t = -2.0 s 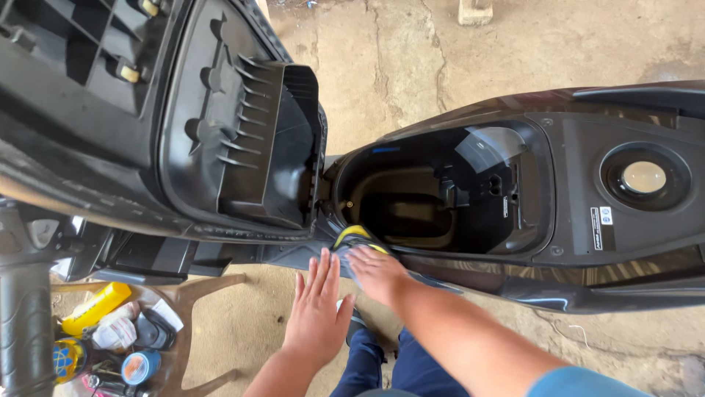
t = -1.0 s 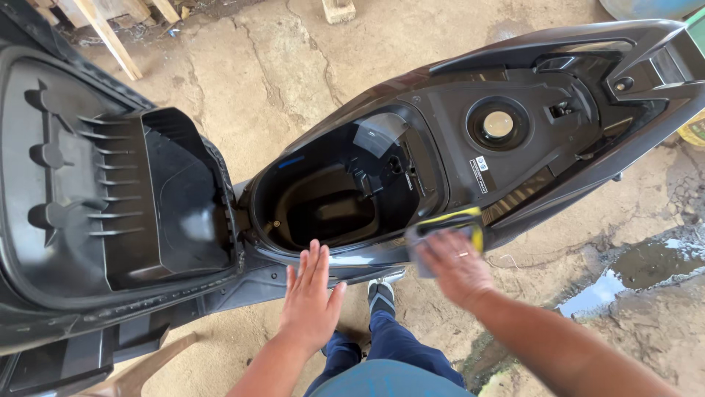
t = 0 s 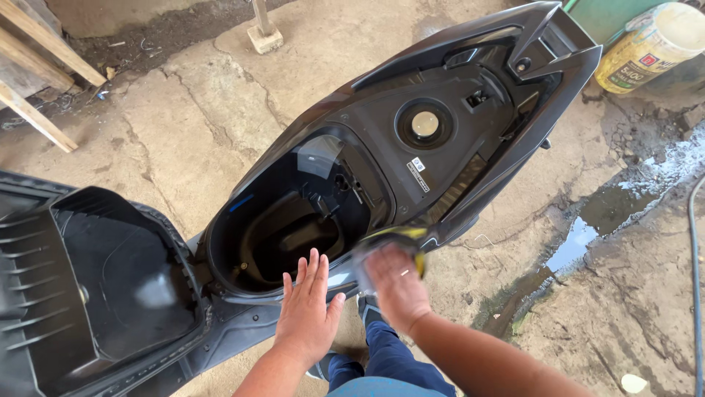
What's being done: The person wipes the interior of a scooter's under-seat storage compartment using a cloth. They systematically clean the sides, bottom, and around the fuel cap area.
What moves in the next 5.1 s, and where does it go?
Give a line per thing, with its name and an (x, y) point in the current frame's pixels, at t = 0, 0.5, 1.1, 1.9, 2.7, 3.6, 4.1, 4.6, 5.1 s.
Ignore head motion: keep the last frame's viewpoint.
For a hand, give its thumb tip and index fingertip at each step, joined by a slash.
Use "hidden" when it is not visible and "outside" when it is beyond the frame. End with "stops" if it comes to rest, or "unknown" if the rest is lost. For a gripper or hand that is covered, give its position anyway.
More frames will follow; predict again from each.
gray and yellow cloth: (386, 253) (418, 182) (406, 201) (402, 175) (400, 174) (393, 162) (381, 132) (397, 168) (348, 114)
left hand: (341, 294)/(321, 255) (331, 299)/(309, 263) (326, 279)/(301, 242) (331, 216)/(299, 178) (338, 198)/(301, 165) (329, 204)/(296, 172) (338, 215)/(300, 180) (350, 227)/(313, 206) (349, 230)/(309, 209)
right hand: (382, 289)/(372, 256) (405, 203)/(410, 170) (389, 232)/(390, 197) (388, 203)/(388, 168) (387, 204)/(385, 165) (381, 192)/(378, 155) (367, 162)/(358, 124) (388, 202)/(376, 165) (346, 145)/(326, 121)

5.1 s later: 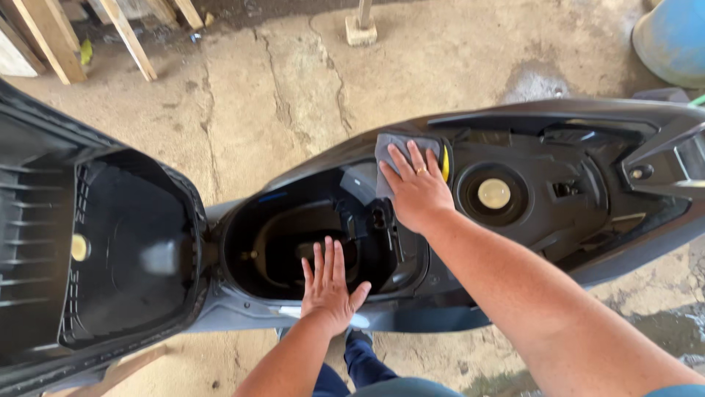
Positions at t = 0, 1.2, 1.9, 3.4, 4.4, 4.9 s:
gray and yellow cloth: (409, 163) (402, 195) (412, 248) (422, 243) (400, 263) (426, 167)
right hand: (396, 194)/(384, 161) (390, 228)/(379, 196) (401, 280)/(406, 262) (402, 275)/(409, 254) (381, 303)/(384, 284) (411, 192)/(409, 157)

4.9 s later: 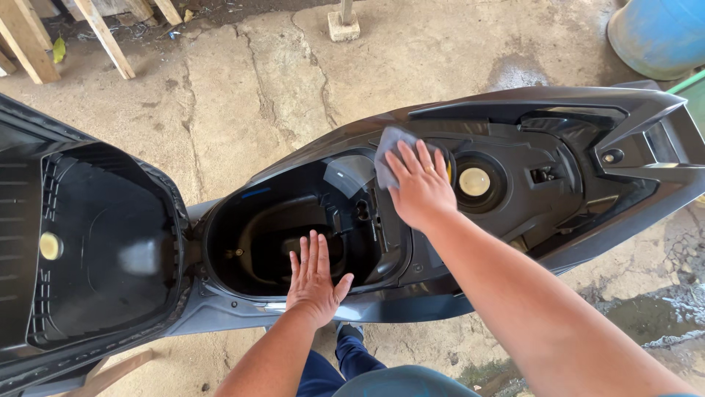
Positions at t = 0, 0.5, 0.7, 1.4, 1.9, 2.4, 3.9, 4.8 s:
gray and yellow cloth: (407, 161) (416, 250) (415, 208) (420, 240) (406, 188) (416, 204) (411, 231) (412, 210)
right hand: (392, 186)/(389, 151) (406, 291)/(396, 244) (397, 240)/(397, 200) (401, 281)/(399, 236) (385, 220)/(385, 183) (395, 241)/(395, 198) (388, 263)/(395, 218) (389, 240)/(396, 202)

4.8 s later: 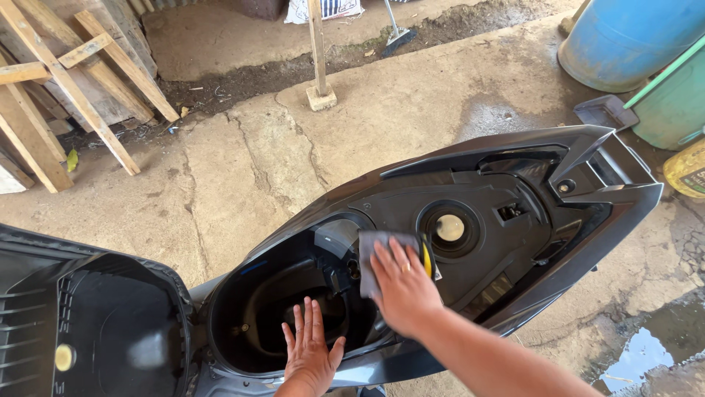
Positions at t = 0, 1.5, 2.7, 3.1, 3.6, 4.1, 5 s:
gray and yellow cloth: (391, 260) (487, 262) (497, 188) (505, 212) (480, 195) (489, 187) (473, 186)
left hand: (342, 335)/(313, 302) (436, 312)/(403, 255) (440, 308)/(407, 253) stops
right hand: (374, 294)/(376, 255) (478, 295)/(486, 257) (478, 211)/(494, 180) (501, 238)/(509, 208) (456, 223)/(445, 190) (469, 205)/(487, 173) (460, 208)/(467, 173)

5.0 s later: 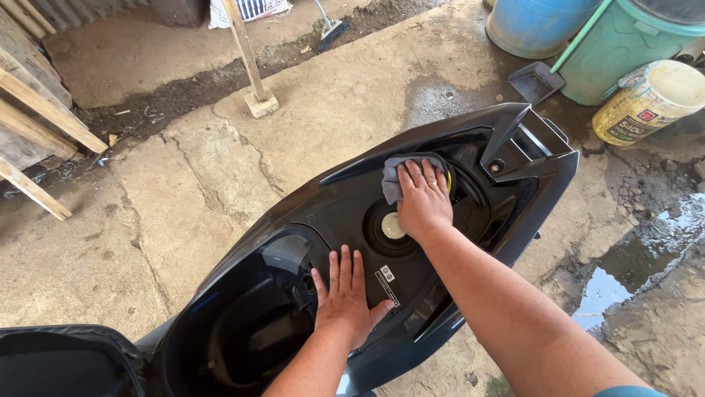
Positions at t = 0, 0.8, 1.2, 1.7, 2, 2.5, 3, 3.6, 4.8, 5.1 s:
gray and yellow cloth: (410, 176) (414, 175) (366, 188) (411, 175) (383, 181) (354, 184) (426, 178) (400, 139) (486, 131) (461, 161)
left hand: (393, 303)/(353, 253) (393, 302)/(353, 253) (392, 302)/(353, 252) (391, 303)/(351, 254) (391, 302)/(352, 252) (391, 302)/(352, 252) (395, 302)/(354, 252) (392, 297)/(353, 248) (393, 291)/(352, 240) (394, 289)/(354, 234)
right hand: (401, 200)/(402, 165) (408, 200)/(410, 162) (364, 212)/(351, 181) (410, 201)/(406, 165) (380, 201)/(376, 173) (362, 199)/(359, 183) (436, 196)/(432, 176) (406, 165)/(400, 131) (481, 156)/(478, 135) (461, 187)/(449, 159)

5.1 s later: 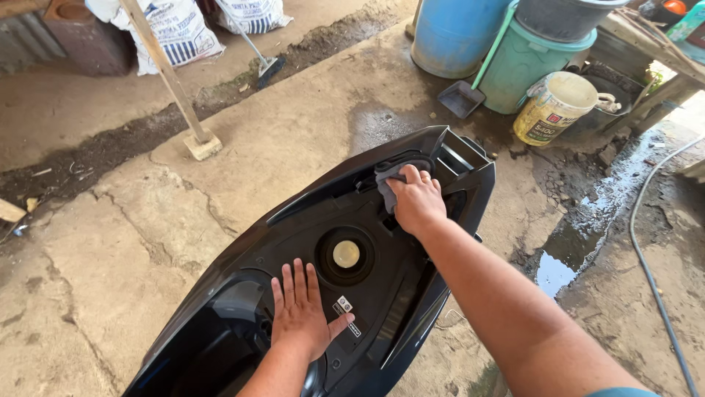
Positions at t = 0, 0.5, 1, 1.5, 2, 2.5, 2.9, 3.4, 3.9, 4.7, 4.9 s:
gray and yellow cloth: (399, 181) (422, 205) (403, 257) (384, 293) (411, 226) (367, 265) (363, 257) (326, 289) (310, 249) (336, 245) (302, 265)
left hand: (354, 315)/(308, 267) (357, 316)/(311, 259) (357, 316)/(311, 258) (357, 319)/(310, 259) (356, 317)/(310, 260) (356, 336)/(309, 262) stops
right hand: (402, 205)/(388, 181) (421, 229)/(427, 214) (404, 296)/(412, 268) (392, 330)/(395, 303) (411, 255)/(415, 230) (373, 292)/(371, 263) (367, 276)/(368, 260) (334, 288)/(334, 277) (318, 259)/(323, 250) (342, 242)/(347, 233) (315, 263)/(320, 255)

